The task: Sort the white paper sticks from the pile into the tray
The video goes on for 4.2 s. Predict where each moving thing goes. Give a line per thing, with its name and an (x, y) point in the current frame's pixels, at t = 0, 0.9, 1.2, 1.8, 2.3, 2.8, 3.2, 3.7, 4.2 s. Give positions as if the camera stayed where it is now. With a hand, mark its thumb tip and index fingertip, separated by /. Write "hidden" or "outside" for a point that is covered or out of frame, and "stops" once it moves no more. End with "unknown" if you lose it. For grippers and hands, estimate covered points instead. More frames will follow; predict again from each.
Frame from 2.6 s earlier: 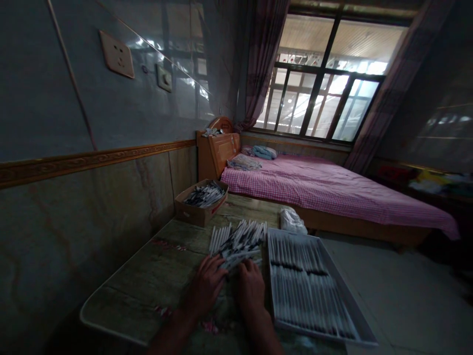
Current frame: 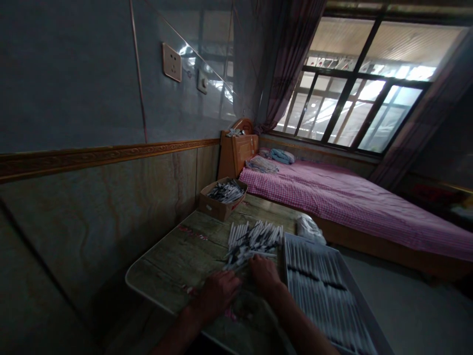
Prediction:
white pen-like stick: hidden (221, 264) (220, 265) (220, 266) hidden hidden hidden (236, 264) (236, 265)
white pen-like stick: (264, 254) (269, 262) (269, 264) (268, 263) (263, 277) stops
left hand: (237, 286)/(240, 287) (231, 271)/(236, 267) (231, 271)/(236, 265) (231, 273)/(237, 267) (217, 261)/(221, 255) (202, 254)/(207, 247) (233, 266)/(237, 259) (244, 270)/(248, 264) (244, 272)/(250, 265)
right hand: (257, 266)/(251, 267) (269, 266)/(265, 266) (265, 268)/(261, 270) (263, 266)/(260, 270) (242, 281)/(239, 270) (213, 283)/(205, 281) (247, 267)/(243, 269) (253, 272)/(250, 268) (253, 273)/(250, 268)

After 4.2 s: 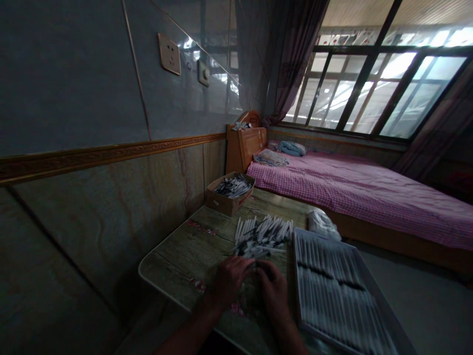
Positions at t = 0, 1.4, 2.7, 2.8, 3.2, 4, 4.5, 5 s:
left hand: (251, 268)/(256, 261) (249, 267)/(254, 264) (241, 255)/(245, 259) (239, 251)/(242, 255) (243, 253)/(243, 259) stops
right hand: (260, 269)/(257, 264) (259, 269)/(254, 268) (264, 271)/(260, 269) (259, 273)/(255, 272) (261, 271)/(256, 285) stops

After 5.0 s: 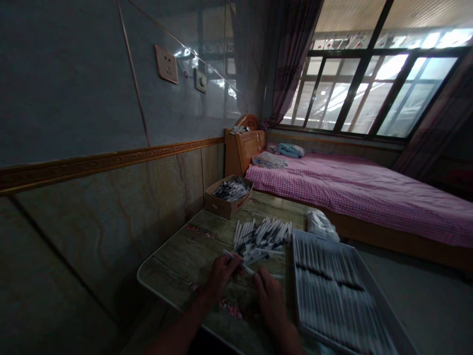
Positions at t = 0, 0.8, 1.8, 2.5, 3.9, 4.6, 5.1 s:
white pen-like stick: (241, 263) (261, 249) (255, 252) (247, 258) (242, 263) (244, 264) (303, 248)
left hand: (241, 255)/(242, 262) (240, 260)/(241, 257) (233, 248)/(231, 242) (228, 247)/(227, 249) (231, 249)/(231, 252) (233, 249)/(234, 253) (226, 245)/(232, 244)
right hand: (256, 275)/(253, 285) (268, 265)/(263, 273) (263, 266)/(258, 269) (260, 269)/(255, 267) (256, 277)/(249, 271) (256, 272)/(249, 279) (313, 263)/(308, 265)

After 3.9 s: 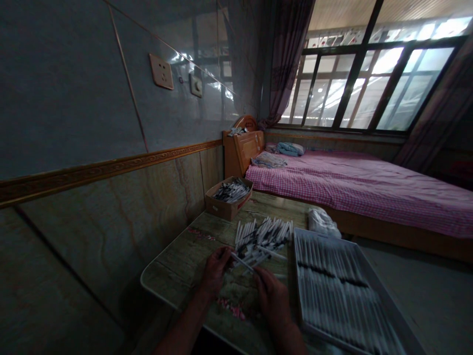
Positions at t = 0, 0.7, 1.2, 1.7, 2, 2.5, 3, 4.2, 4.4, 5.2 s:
white pen-like stick: (243, 263) (245, 264) (304, 246) (332, 256) hidden hidden hidden hidden hidden hidden
white pen-like stick: (268, 274) (268, 274) (268, 274) (268, 274) (268, 274) (268, 274) hidden (223, 251) stops
left hand: (231, 250)/(232, 252) (233, 250)/(234, 253) (226, 246)/(233, 245) (232, 248)/(236, 249) (232, 249)/(237, 251) (228, 248)/(233, 252) (235, 253)/(239, 257) (224, 245)/(228, 252) (224, 245)/(227, 253) (223, 244)/(223, 248)
right hand: (257, 277)/(251, 271) (257, 272)/(251, 279) (314, 260)/(309, 263) (339, 262)/(339, 272) (336, 258)/(334, 261) (264, 279)/(260, 268) (268, 271)/(261, 269) (241, 238)/(239, 241) (240, 239)/(239, 241) (259, 244)/(261, 242)

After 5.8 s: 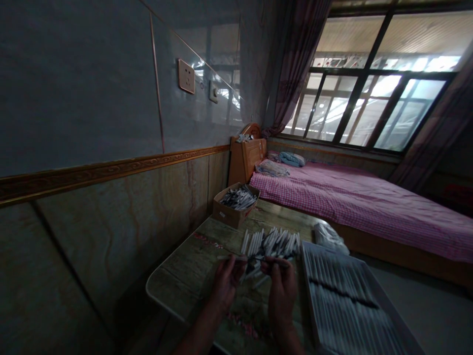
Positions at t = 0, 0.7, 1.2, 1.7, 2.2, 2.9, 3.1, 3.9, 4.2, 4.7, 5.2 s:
white pen-like stick: (234, 257) (235, 257) (241, 260) (240, 262) (241, 262) (245, 265) (245, 265) (245, 268) stops
white pen-like stick: (275, 259) (278, 264) (281, 267) stops
left hand: (237, 255)/(236, 259) (237, 255)/(235, 257) (244, 260)/(241, 259) (246, 261)/(243, 261) (248, 263)/(244, 262) (250, 265)/(245, 263) (250, 265)/(246, 264) (254, 270)/(249, 269) (254, 270)/(249, 269) (256, 273)/(250, 272) (256, 272)/(251, 272)
right hand: (276, 264)/(274, 262) (279, 277)/(278, 268) (286, 287)/(277, 285) (269, 271)/(265, 270) (263, 271)/(261, 267) (265, 272)/(263, 268) (265, 273)/(262, 270) (269, 277)/(263, 284) (269, 277)/(263, 285) (268, 277)/(263, 288) (266, 282)/(259, 290)

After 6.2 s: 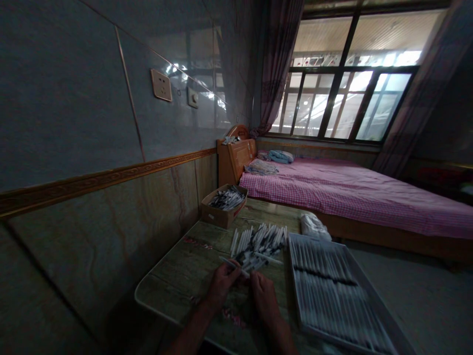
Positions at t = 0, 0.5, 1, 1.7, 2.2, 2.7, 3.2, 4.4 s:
white pen-like stick: (236, 267) (257, 261) (259, 260) (244, 268) (245, 267) (248, 270) stops
left hand: (242, 269)/(238, 269) (244, 263)/(246, 261) (248, 261)/(249, 260) (229, 254)/(226, 253) (230, 256)/(227, 255) (235, 261)/(236, 258) stops
right hand: (249, 275)/(246, 286) (266, 275)/(262, 283) (267, 275)/(262, 281) (257, 282)/(253, 281) (258, 281)/(253, 282) (262, 281)/(258, 280) (266, 280)/(261, 278) (261, 282)/(255, 280)

